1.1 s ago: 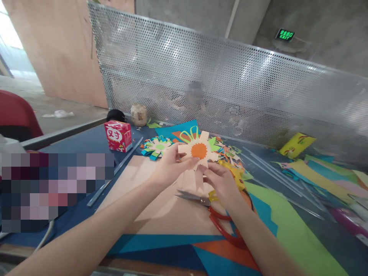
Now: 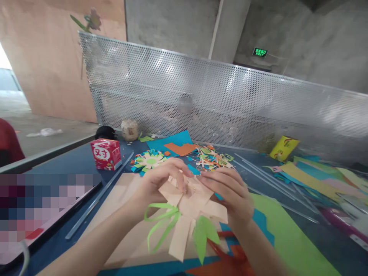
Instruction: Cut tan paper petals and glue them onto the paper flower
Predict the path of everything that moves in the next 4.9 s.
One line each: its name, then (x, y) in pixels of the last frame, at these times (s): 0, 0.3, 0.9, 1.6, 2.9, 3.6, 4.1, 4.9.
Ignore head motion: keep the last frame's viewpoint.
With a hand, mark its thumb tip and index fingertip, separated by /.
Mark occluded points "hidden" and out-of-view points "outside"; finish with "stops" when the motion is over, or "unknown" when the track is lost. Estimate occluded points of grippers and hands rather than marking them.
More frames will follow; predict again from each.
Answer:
tan paper flower with orange center and green leaves: (189, 207) (192, 200) (189, 169) (183, 166) (188, 169) (182, 163) stops
left hand: (192, 202)/(182, 195) (191, 197)/(184, 189) (191, 175)/(188, 174) (185, 170)/(184, 172) (189, 173)/(187, 171) (183, 167)/(179, 167) stops
right hand: (210, 190)/(201, 181) (206, 191)/(198, 183) (194, 177)/(191, 183) (188, 186)/(188, 187) (190, 177)/(196, 170) (187, 185)/(192, 173) (188, 181)/(191, 173) (191, 181)/(191, 174)

